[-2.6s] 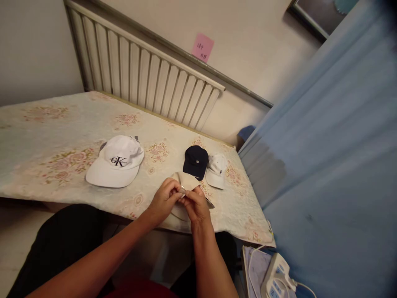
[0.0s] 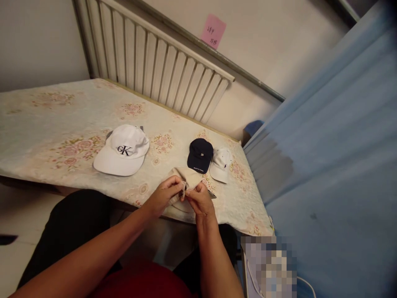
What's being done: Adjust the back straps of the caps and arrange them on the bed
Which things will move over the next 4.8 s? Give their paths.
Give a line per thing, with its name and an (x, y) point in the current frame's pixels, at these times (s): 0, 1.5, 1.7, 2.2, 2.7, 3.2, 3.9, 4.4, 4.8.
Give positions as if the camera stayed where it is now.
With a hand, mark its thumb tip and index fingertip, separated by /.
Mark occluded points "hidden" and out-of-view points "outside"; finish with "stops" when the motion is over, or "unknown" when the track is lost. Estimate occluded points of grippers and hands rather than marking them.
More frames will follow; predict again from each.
beige baseball cap: (189, 179) (186, 179) (187, 179) (186, 179) (186, 180) (185, 180) (181, 183) stops
left hand: (185, 184)/(182, 190) (182, 193)/(179, 193) (184, 190)/(177, 190) (182, 192)/(178, 191) (185, 186)/(179, 192) (182, 186)/(177, 190) (174, 190)/(174, 191) (174, 194)/(170, 191) (171, 192)/(169, 189)
right hand: (185, 191)/(186, 181) (182, 194)/(184, 184) (183, 193)/(185, 184) (183, 193)/(184, 184) (182, 193)/(185, 181) (183, 193)/(184, 183) (177, 191)/(179, 184) (176, 193)/(178, 185) (174, 192)/(176, 187)

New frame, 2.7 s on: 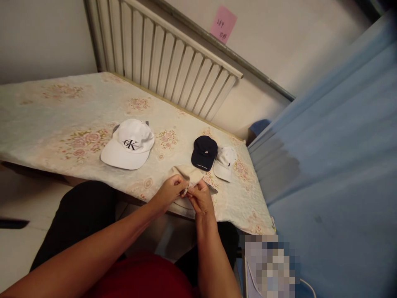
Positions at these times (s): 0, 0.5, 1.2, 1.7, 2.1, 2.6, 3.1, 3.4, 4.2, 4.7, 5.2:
beige baseball cap: (191, 176) (190, 177) (185, 178) (184, 179) (185, 179) (184, 179) (184, 179) (184, 179) (184, 178) (178, 180) (186, 175)
left hand: (190, 182)/(184, 187) (187, 182)/(182, 186) (178, 185)/(178, 186) (178, 189)/(174, 186) (175, 187)/(173, 184) (178, 187)/(174, 185) (178, 187)/(174, 184) (176, 189)/(175, 185) (172, 188)/(174, 188) (162, 185)/(164, 183) (175, 190)/(164, 170)
right hand: (187, 188)/(190, 178) (188, 189)/(188, 179) (182, 187)/(183, 180) (180, 188)/(182, 181) (179, 187)/(181, 182) (178, 188)/(181, 178) (179, 186)/(180, 176) (178, 186)/(180, 178) (175, 183)/(178, 188) (179, 178)/(180, 176) (198, 163)/(205, 167)

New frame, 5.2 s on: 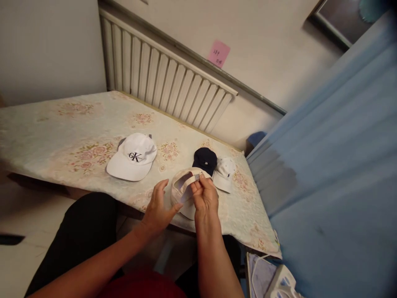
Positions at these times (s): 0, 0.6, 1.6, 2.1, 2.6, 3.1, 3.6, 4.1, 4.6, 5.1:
beige baseball cap: (188, 185) (192, 180) (190, 169) (192, 165) (190, 164) (194, 168) (196, 173) (198, 174) (199, 175) (196, 173)
left hand: (177, 200)/(167, 181) (176, 191)/(175, 172) (173, 169)/(189, 169) (174, 165)/(180, 159) (173, 167)/(179, 160) (177, 171)/(182, 162) (179, 175)/(185, 166) (181, 173)/(186, 166) (183, 175)/(189, 170) (174, 170)/(182, 163)
right hand: (200, 174)/(205, 178) (206, 179)/(211, 178) (207, 176)/(207, 172) (207, 180)/(210, 176) (207, 174)/(206, 168) (210, 179)/(208, 172) (213, 184)/(208, 176) (210, 188)/(208, 180) (219, 187)/(215, 179) (219, 187)/(216, 179)

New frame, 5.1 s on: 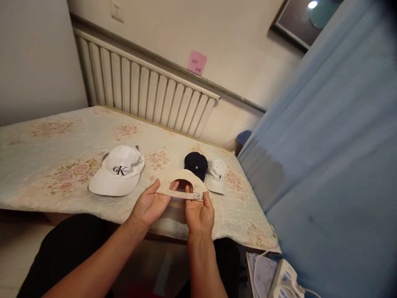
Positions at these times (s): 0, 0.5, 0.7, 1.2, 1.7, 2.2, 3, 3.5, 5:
beige baseball cap: (182, 180) (180, 179) (183, 180) (190, 189) (180, 188) (183, 193) (184, 191) (184, 195) (174, 191)
left hand: (159, 179)/(167, 171) (153, 176)/(162, 167) (159, 179)/(167, 171) (177, 190)/(183, 180) (163, 182)/(169, 173) (173, 190)/(179, 183) (179, 197)/(182, 181) (134, 185)/(167, 176) (157, 182)/(160, 173)
right hand: (207, 190)/(203, 183) (211, 190)/(207, 185) (214, 191)/(204, 184) (191, 192)/(196, 184) (195, 192)/(197, 182) (190, 196)/(196, 186) (196, 196)/(197, 188) (207, 195)/(199, 188) (193, 214)/(192, 207)

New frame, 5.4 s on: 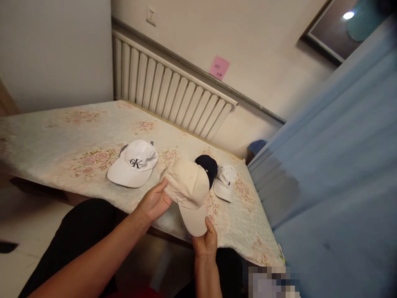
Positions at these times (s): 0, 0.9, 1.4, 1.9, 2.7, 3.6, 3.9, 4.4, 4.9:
beige baseball cap: (188, 190) (204, 210) (200, 220) (198, 215) (200, 210) (195, 201) (194, 199) (189, 185) (191, 145)
left hand: (169, 178)/(173, 168) (179, 190)/(195, 193) (180, 192)/(183, 191) (176, 195)/(185, 197) (179, 200)/(182, 200) (165, 195)/(165, 196) (164, 196)/(165, 197) stops
right hand: (207, 216)/(203, 208) (216, 222)/(212, 217) (218, 228)/(214, 222) (219, 225)/(216, 222) (222, 227)/(218, 223) (218, 221)/(213, 215) (215, 219)/(211, 213) (206, 209)/(204, 202) (191, 161)/(193, 162)

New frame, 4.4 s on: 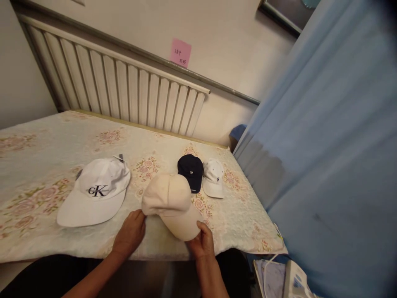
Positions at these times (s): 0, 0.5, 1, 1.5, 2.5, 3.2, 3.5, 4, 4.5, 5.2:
beige baseball cap: (171, 202) (166, 151) (162, 161) (161, 166) (162, 169) (161, 172) stops
left hand: (144, 221)/(148, 220) (143, 222)/(148, 218) (143, 223)/(149, 218) (142, 222)/(148, 219) (142, 221)/(147, 221) (138, 226)/(145, 225) (127, 231)/(132, 230) (97, 230)/(97, 230) (94, 228)/(93, 229) (91, 217)/(91, 221)
right hand: (197, 222)/(193, 213) (171, 169)/(173, 169) (160, 177)/(160, 178) (158, 181)/(159, 182) (157, 185)/(158, 186) (170, 220)/(167, 217) (173, 226)/(168, 223) (172, 227)/(166, 225) stops

